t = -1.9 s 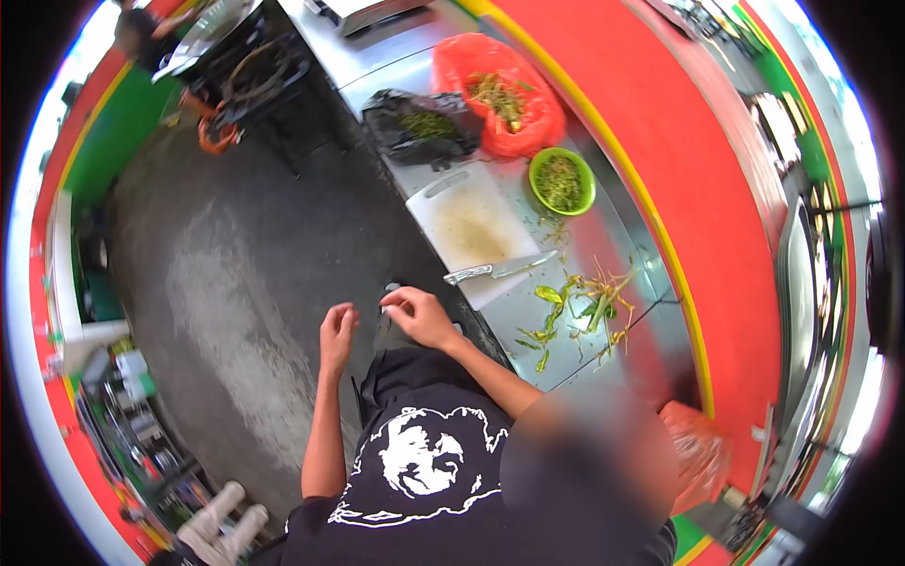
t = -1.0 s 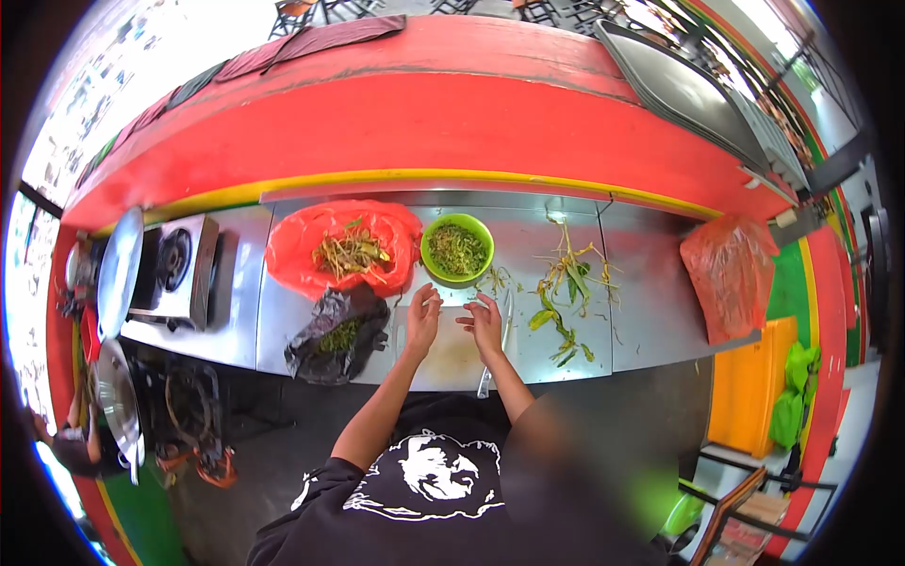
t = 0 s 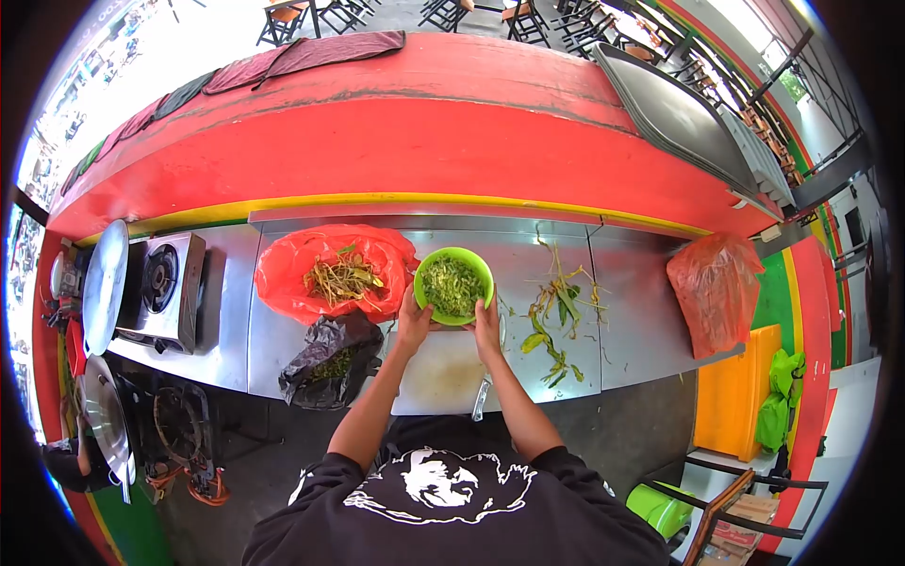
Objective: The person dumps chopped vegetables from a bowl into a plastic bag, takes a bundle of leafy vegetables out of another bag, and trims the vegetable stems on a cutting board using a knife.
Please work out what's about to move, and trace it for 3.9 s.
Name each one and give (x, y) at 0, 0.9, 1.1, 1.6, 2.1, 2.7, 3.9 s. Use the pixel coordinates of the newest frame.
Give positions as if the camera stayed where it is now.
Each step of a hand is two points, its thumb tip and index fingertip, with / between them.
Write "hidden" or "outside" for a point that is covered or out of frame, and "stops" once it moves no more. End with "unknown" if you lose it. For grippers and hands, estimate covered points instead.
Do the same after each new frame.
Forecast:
green plastic bowl: (454, 286) (413, 364) (396, 375) (350, 373) (334, 359) (321, 333) (312, 350)
black plastic bag: (331, 362) (331, 362) (327, 356) (329, 339) (338, 358) (328, 354) (325, 357)
chopped green vegetables: (452, 287) (415, 364) (399, 373) (357, 371) (339, 353) (316, 346) (308, 359)
left hand: (432, 302)/(416, 277) (365, 371)/(357, 354) (331, 367)/(316, 349) (300, 355)/(278, 341) (289, 353)/(295, 353) (296, 366)/(278, 360) (292, 377)/(293, 371)
right hand: (481, 296)/(494, 281) (450, 360)/(435, 351) (433, 367)/(417, 357) (379, 356)/(369, 353) (351, 345)/(353, 331) (310, 345)/(327, 319) (308, 377)/(308, 346)

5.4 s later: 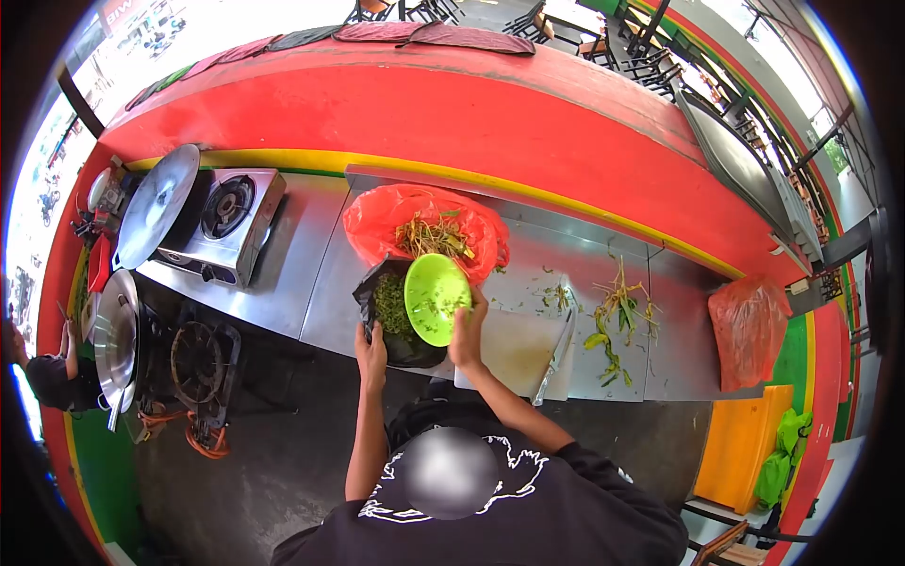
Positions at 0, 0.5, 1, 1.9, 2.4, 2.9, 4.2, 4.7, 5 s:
green plastic bowl: (437, 299) (525, 309) (534, 279) stops
steel kitchen knife: (556, 358) (556, 358) (556, 358) (571, 341) (561, 355) stops
large translucent red plastic bag: (748, 331) (748, 331) (748, 331) (748, 331) (748, 331) (748, 331) (768, 340) (757, 333) (753, 333)
left hand: (376, 319)/(373, 316) (389, 303)/(378, 293) (426, 315)/(423, 306) (491, 379)/(503, 352) (576, 374)/(571, 354) (666, 391)/(663, 387) (775, 374)/(774, 369) (775, 341)/(772, 329) (769, 339)/(768, 325)
right hand: (460, 305)/(469, 286) (553, 321)/(543, 318) (551, 286)/(548, 283) (547, 367)/(566, 352) (605, 384)/(612, 375) (672, 416)/(669, 410) (780, 369)/(780, 364) (770, 355)/(771, 351) (764, 350)/(767, 345)

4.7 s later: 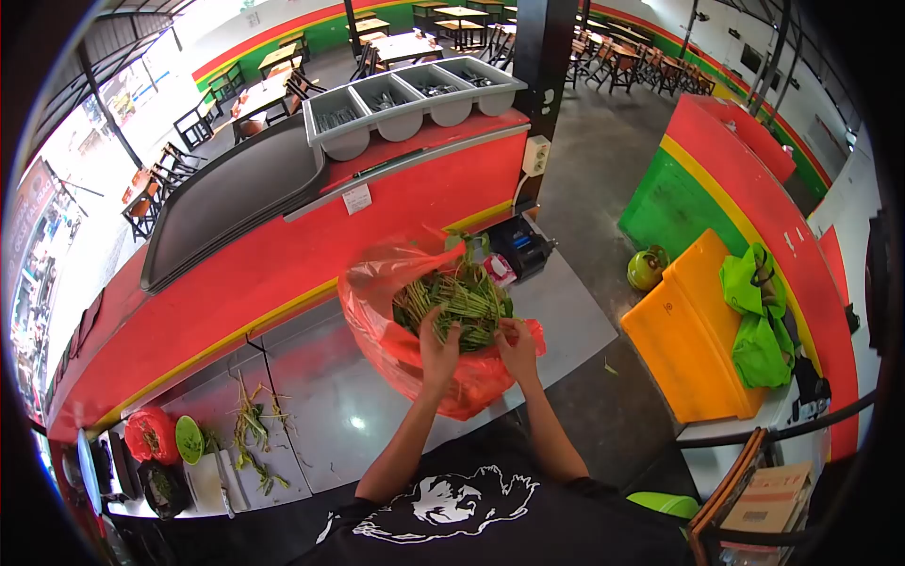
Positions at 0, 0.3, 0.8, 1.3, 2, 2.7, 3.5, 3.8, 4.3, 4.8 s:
large translucent red plastic bag: (431, 325) (433, 326) (436, 322) (447, 321) (452, 318) (452, 318) (444, 321) (456, 317) (439, 329) (438, 327)
bundle of leafy greens with roots: (460, 301) (460, 295) (464, 300) (468, 303) (471, 300) (472, 293) (467, 305) (466, 295) (483, 284) (502, 261)
left hand: (455, 320)/(439, 305) (459, 317)/(432, 303) (459, 318)/(431, 311) (462, 330)/(440, 328) (482, 324)/(459, 312) (485, 289)/(488, 307) (445, 328)/(421, 324) (480, 337)/(455, 323) (484, 363)/(437, 353) (479, 366)/(434, 346)
right hand: (499, 327)/(503, 316) (498, 318)/(509, 302) (503, 326)/(507, 305) (514, 307)/(513, 294) (503, 320)/(504, 301) (517, 312)/(516, 295) (519, 313)/(509, 299) (495, 315)/(480, 293) (476, 273)/(473, 261) (496, 226)/(485, 217)

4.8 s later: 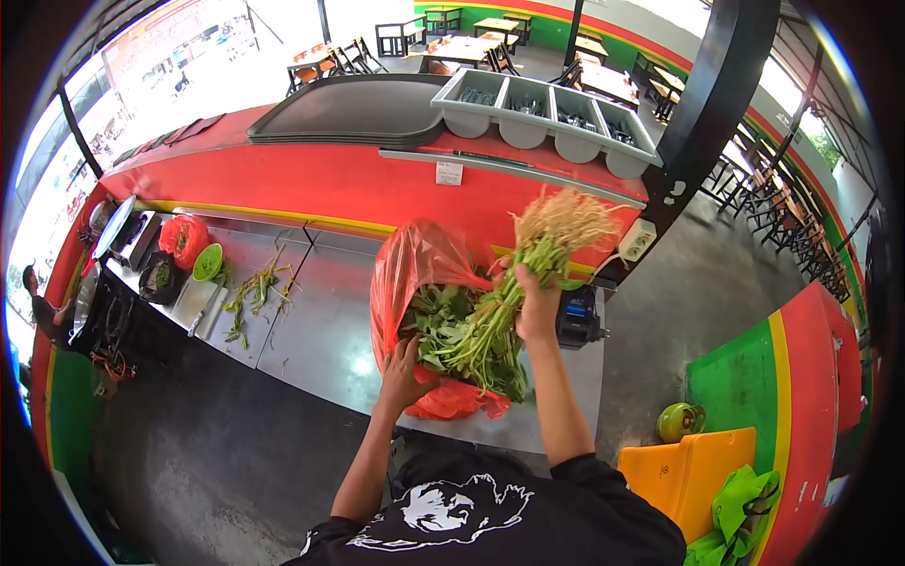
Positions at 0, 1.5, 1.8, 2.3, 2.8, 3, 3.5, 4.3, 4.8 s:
bundle of leafy greens with roots: (509, 300) (412, 178) (312, 145) (157, 243) (163, 336) (178, 323) (177, 290) (229, 301) (240, 301)
left hand: (440, 378)/(417, 332) (384, 318)/(367, 277) (281, 251)/(273, 216) (173, 308)/(211, 314) (189, 321)/(208, 328) (196, 318)/(209, 322) (179, 301)/(190, 291) (226, 291)/(223, 275) (230, 333)/(236, 332)
right hand: (519, 263)/(519, 251) outside unknown

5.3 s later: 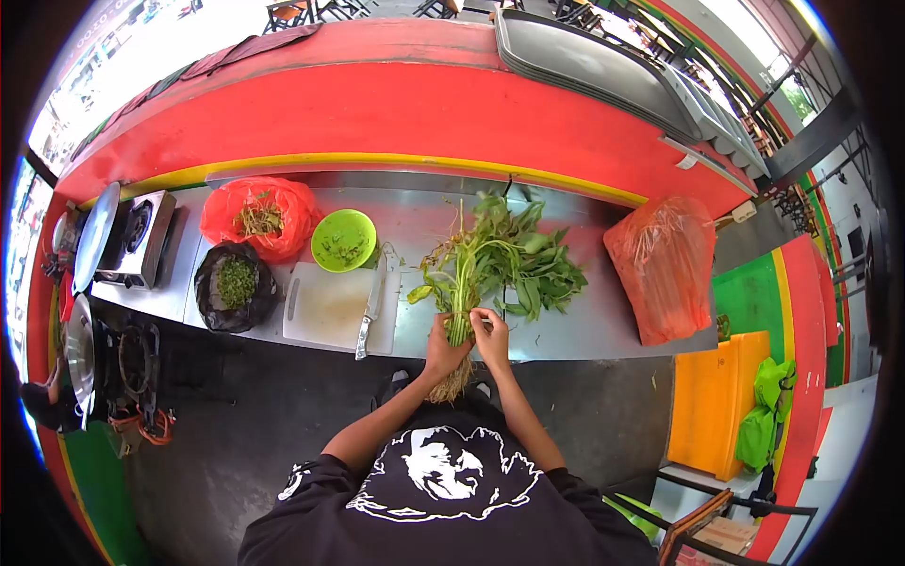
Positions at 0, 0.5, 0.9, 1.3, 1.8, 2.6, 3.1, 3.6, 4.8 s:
bundle of leafy greens with roots: (474, 280) (478, 283) (479, 285) (486, 287) (484, 287) (498, 296) (497, 294) (489, 290) (479, 290)
left hand: (472, 334)/(451, 312) (465, 334)/(452, 310) (464, 343)/(457, 328) (463, 348)/(456, 322) (459, 353)/(452, 317) (465, 366)/(460, 329) (467, 358)/(458, 325) (463, 354)/(454, 320) (457, 350)/(449, 312)
right hand: (472, 311)/(472, 308) (473, 316)/(476, 311) (481, 318)/(489, 307) (477, 316)/(481, 311) (477, 317)/(482, 312) (471, 320)/(480, 320) (492, 327)/(496, 325) (469, 339)/(469, 332) (491, 321)/(493, 318)

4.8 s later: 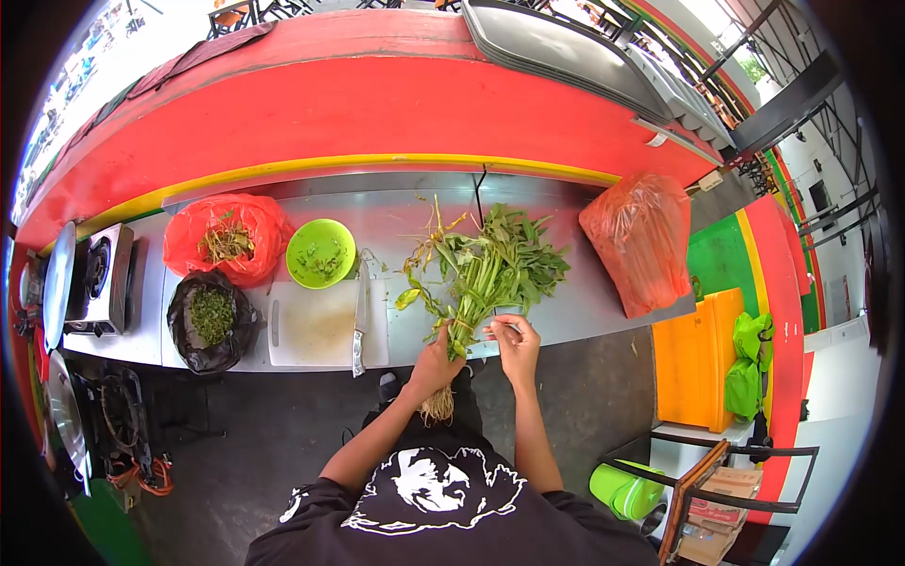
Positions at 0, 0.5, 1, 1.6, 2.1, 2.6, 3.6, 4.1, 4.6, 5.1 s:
bundle of leafy greens with roots: (477, 290) (477, 289) (471, 286) (461, 280) (455, 277) (463, 247) (439, 253) (434, 256) (466, 250) (464, 258)
left hand: (461, 352)/(446, 316) (461, 354)/(447, 318) (458, 348)/(443, 320) (449, 328)/(447, 328) (446, 330)/(431, 325) (441, 257)/(474, 257) (442, 321)/(427, 300) (418, 326)/(407, 307) (467, 307)/(453, 282) (423, 296)/(420, 286)
right hand: (495, 321)/(496, 317) (495, 319)/(499, 316) (542, 311)/(543, 308) (506, 339)/(504, 334) (455, 337)/(446, 328) (470, 299)/(453, 294) (465, 325)/(475, 313) (453, 319)/(456, 316) (480, 327)/(482, 326) (482, 294)/(480, 289)

